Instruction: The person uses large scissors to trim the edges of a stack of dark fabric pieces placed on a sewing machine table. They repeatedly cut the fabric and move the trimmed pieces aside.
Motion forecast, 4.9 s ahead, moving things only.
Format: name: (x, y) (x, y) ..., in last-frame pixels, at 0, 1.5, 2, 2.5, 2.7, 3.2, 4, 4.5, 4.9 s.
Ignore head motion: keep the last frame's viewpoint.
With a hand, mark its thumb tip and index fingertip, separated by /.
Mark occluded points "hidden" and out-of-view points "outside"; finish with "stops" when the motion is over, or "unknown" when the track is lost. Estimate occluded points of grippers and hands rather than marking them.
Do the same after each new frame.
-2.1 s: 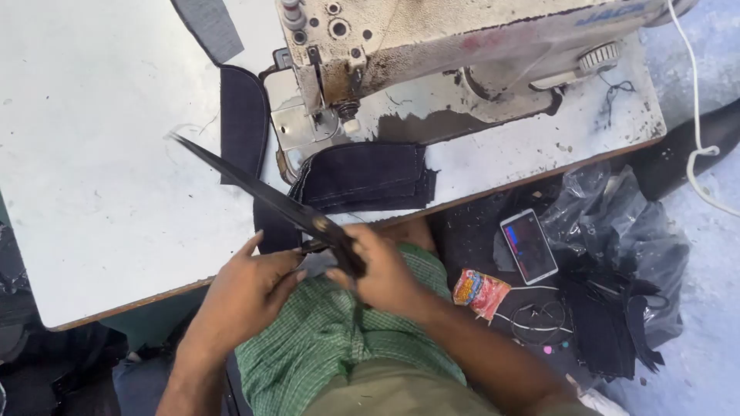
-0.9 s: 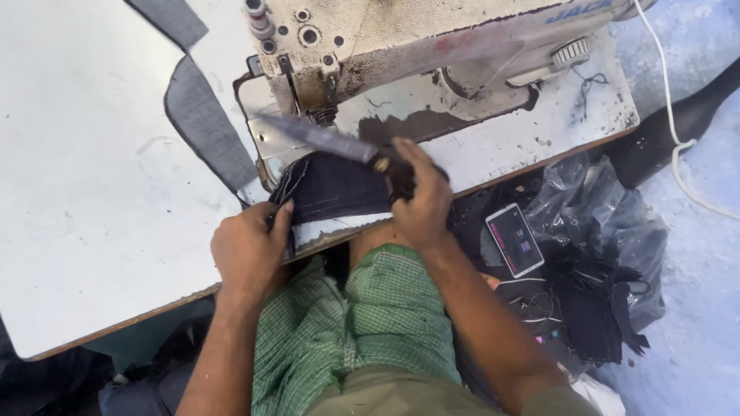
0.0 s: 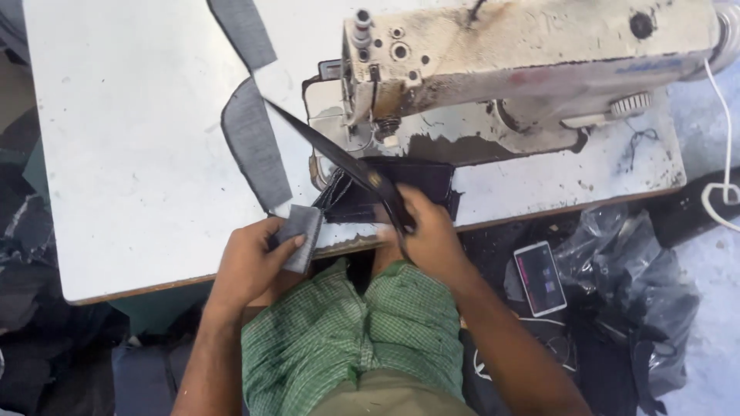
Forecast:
large black scissors: (370, 179) (409, 252) (481, 161) (420, 157) (375, 160) (374, 144) (330, 141) (387, 243) (382, 266)
curved dark denim piece: (298, 237) (337, 283) (417, 206) (396, 192) (385, 192) (422, 181) (402, 176) (386, 182) (386, 182)
curved dark denim piece: (254, 144) (258, 159) (350, 238) (338, 217) (339, 216) (331, 216) (315, 212) (311, 225) (314, 231)
left hand: (301, 241)/(290, 236) (297, 254)/(300, 232) (374, 257)/(364, 254) (341, 186)/(333, 199) (344, 188)/(335, 201) (337, 222)/(327, 220) (313, 213)/(307, 210) (305, 218)/(302, 215) (305, 224)/(300, 224)
right hand: (377, 234)/(387, 189) (391, 323)/(399, 281) (472, 203)/(497, 184) (463, 191)/(459, 159) (398, 190)/(414, 160) (382, 178)/(402, 151) (363, 173)/(374, 143) (410, 306)/(399, 275) (415, 331)/(406, 289)

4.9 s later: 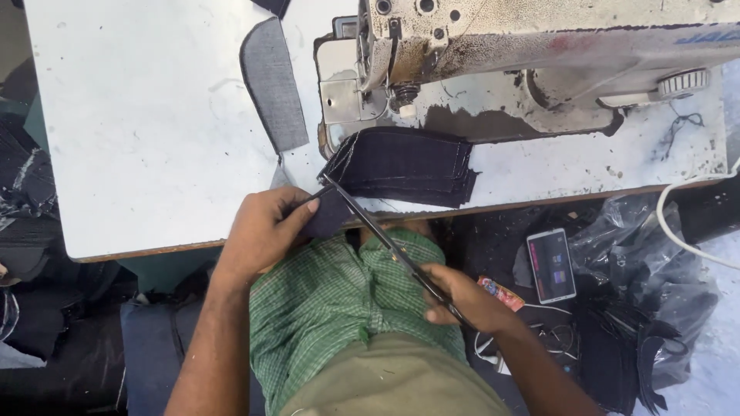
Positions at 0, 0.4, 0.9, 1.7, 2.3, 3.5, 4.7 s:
large black scissors: (393, 251) (387, 238) (541, 173) (333, 145) (411, 277) (487, 126) (420, 269)
curved dark denim piece: (324, 215) (304, 228) (422, 220) (409, 165) (403, 166) hidden hidden
curved dark denim piece: (273, 86) (273, 86) (272, 191) (294, 215) (307, 222) (407, 164) (407, 163)
curved dark denim piece: (273, 7) (273, 7) (273, 7) (273, 7) (273, 7) (337, 211) (306, 213)
left hand: (314, 206)/(309, 205) (334, 268)/(317, 267) (327, 258)/(321, 251) (306, 214)/(291, 214) (299, 223)/(296, 221) (355, 181)/(343, 198) (311, 219)/(305, 212)
right hand: (424, 321)/(416, 276) (390, 299)/(396, 256) (475, 216)/(510, 192) (377, 173)/(374, 137) (440, 341)/(428, 298) (469, 154)/(510, 138) (442, 334)/(435, 289)

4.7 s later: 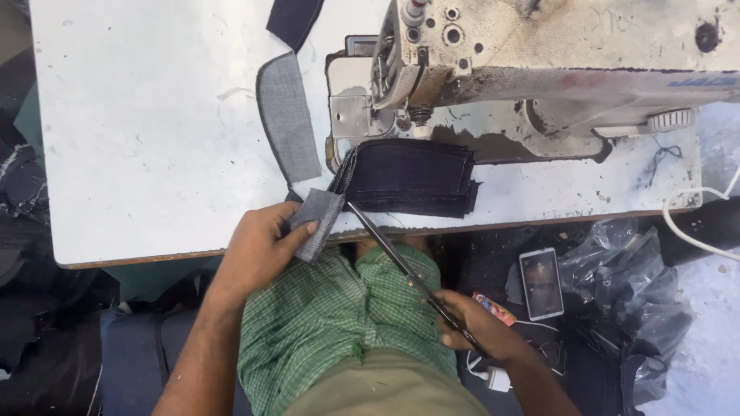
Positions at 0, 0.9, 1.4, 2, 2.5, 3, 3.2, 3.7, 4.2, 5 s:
large black scissors: (414, 280) (397, 241) (482, 141) (347, 157) (391, 204) (389, 266) (383, 265) (367, 265) (477, 216) (526, 163)
curved dark denim piece: (314, 222) (339, 276) (415, 180) (416, 175) (409, 178) (409, 178) (409, 178) (409, 178) (409, 178) hidden
curved dark denim piece: (287, 116) (287, 116) (302, 186) (283, 194) (270, 206) (278, 210) (303, 283) (341, 302) (385, 277) (432, 188)
curved dark denim piece: (295, 21) (295, 21) (295, 21) (295, 21) (295, 21) (295, 21) (295, 21) (295, 21) (325, 211) (312, 191)
left hand: (314, 227)/(307, 220) (312, 260)/(325, 245) (354, 204)/(346, 213) (332, 214)/(316, 216) (312, 218)/(305, 211) (315, 230)/(310, 220) (319, 306)/(324, 272) (344, 343)/(355, 266) (306, 307)/(303, 305) (370, 197)/(351, 207)
right hand: (436, 344)/(427, 299) (382, 305)/(390, 261) (476, 178)/(498, 152) (379, 185)/(384, 150) (395, 268)/(404, 219) (407, 323)/(403, 290) (393, 320)/(397, 279) (361, 305)/(374, 259) (425, 271)/(456, 235) (471, 181)/(516, 172)

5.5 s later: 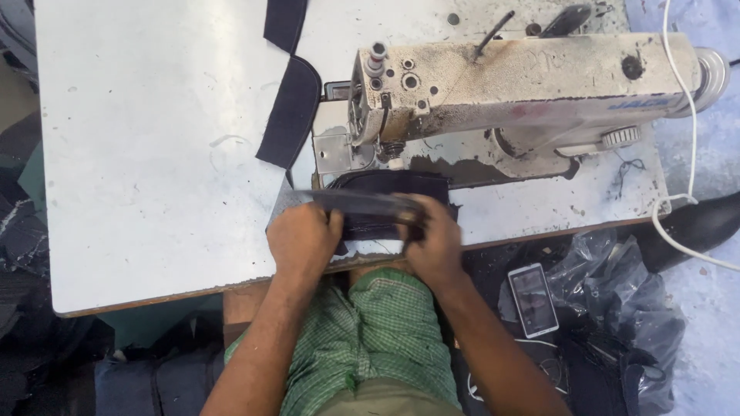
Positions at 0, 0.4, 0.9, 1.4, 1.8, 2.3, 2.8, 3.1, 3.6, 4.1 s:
large black scissors: (401, 213) (351, 178) (378, 202) (389, 284) (384, 269) (489, 212) (408, 219) (324, 177) (362, 201) (384, 291)
curved dark denim piece: (295, 211) (309, 230) (301, 250) (305, 253) (286, 247) (387, 267) (383, 199) (394, 200) stops
curved dark denim piece: (289, 113) (289, 113) (289, 113) (289, 113) (289, 113) (262, 233) (295, 214) (299, 217) (291, 251) (294, 254)
left hand: (339, 211)/(321, 225) (330, 205)/(312, 225) (298, 248)/(293, 245) (297, 254)/(296, 249) (314, 291)/(320, 284) (299, 305)/(297, 306) (334, 205)/(322, 229) (331, 227)/(318, 237) (292, 250)/(288, 246) (293, 256)/(292, 251)
right hand: (395, 221)/(408, 197) (377, 201)/(381, 171) (394, 244)/(405, 202) (415, 342)/(408, 306) (384, 325)/(388, 279) (449, 258)/(475, 231) (420, 216)/(423, 192) (357, 206)/(359, 171) (369, 248)/(379, 206) (411, 351)/(397, 320)

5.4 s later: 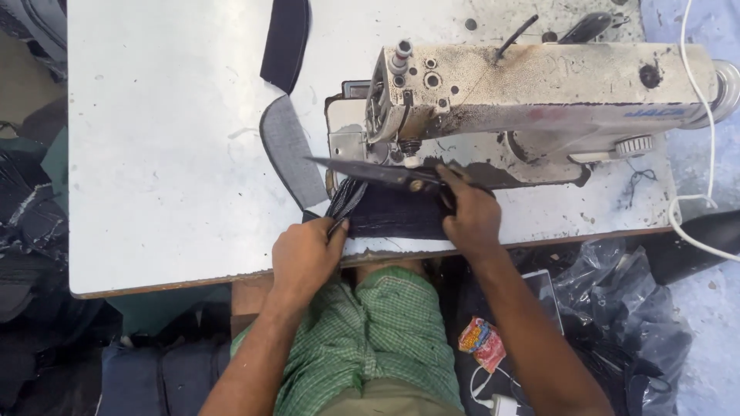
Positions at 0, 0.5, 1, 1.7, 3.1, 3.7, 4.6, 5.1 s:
large black scissors: (413, 183) (336, 185) (378, 209) (404, 290) (473, 238) (442, 183) (355, 182) (407, 311)
curved dark denim piece: (399, 210) (410, 199) (401, 200) (401, 200) (401, 200) hidden hidden hidden
curved dark denim piece: (324, 225) (325, 238) (315, 251) (316, 258) (379, 292) (402, 209) (404, 203) (402, 202)
curved dark denim piece: (291, 150) (291, 150) (291, 150) (291, 150) (287, 232) (286, 240) (289, 237) (295, 235)
left hand: (347, 226)/(333, 239) (335, 240)/(318, 251) (311, 256)/(307, 256) (309, 263)/(305, 258) (310, 298)/(299, 281) (354, 215)/(339, 235) (309, 247)/(302, 243) (308, 244)/(303, 239)
right hand: (458, 207)/(444, 172) (379, 211)/(364, 170) (386, 257)/(397, 212) (432, 350)/(419, 317) (445, 307)/(458, 265) (463, 208)/(466, 168) (372, 218)/(386, 177) (432, 377)/(419, 336)

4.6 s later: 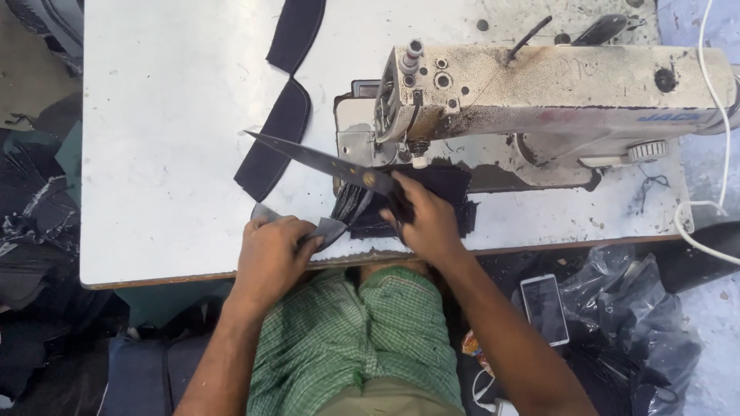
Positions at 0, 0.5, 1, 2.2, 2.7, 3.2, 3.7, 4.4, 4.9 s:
large black scissors: (367, 178) (415, 309) (411, 284) (477, 178) (352, 179) (401, 271) (406, 290) (380, 251) (485, 209)
curved dark denim piece: (303, 229) (307, 228) (316, 251) (410, 202) (415, 201) (409, 198) stops
curved dark denim piece: (274, 139) (274, 139) (274, 139) (326, 200) (328, 234) (319, 238) (320, 245) (325, 287) (353, 277)
curved dark denim piece: (296, 32) (296, 32) (296, 32) (296, 32) (296, 32) (296, 32) (296, 32) (296, 32) (266, 245)
left hand: (319, 241)/(313, 237) (319, 238)/(313, 233) (322, 269)/(319, 268) (366, 207)/(350, 224) (332, 254)/(317, 251) (316, 243)/(312, 235) (315, 247)/(313, 240) (320, 291)/(322, 283) (312, 304)/(308, 267)
right hand: (383, 214)/(398, 174) (438, 375)/(425, 334) (409, 339)/(420, 302) (464, 197)/(496, 188) (376, 205)/(385, 175) (423, 339)/(415, 299) (435, 349)/(425, 314) (370, 309)/(379, 265) (450, 258)/(471, 230)

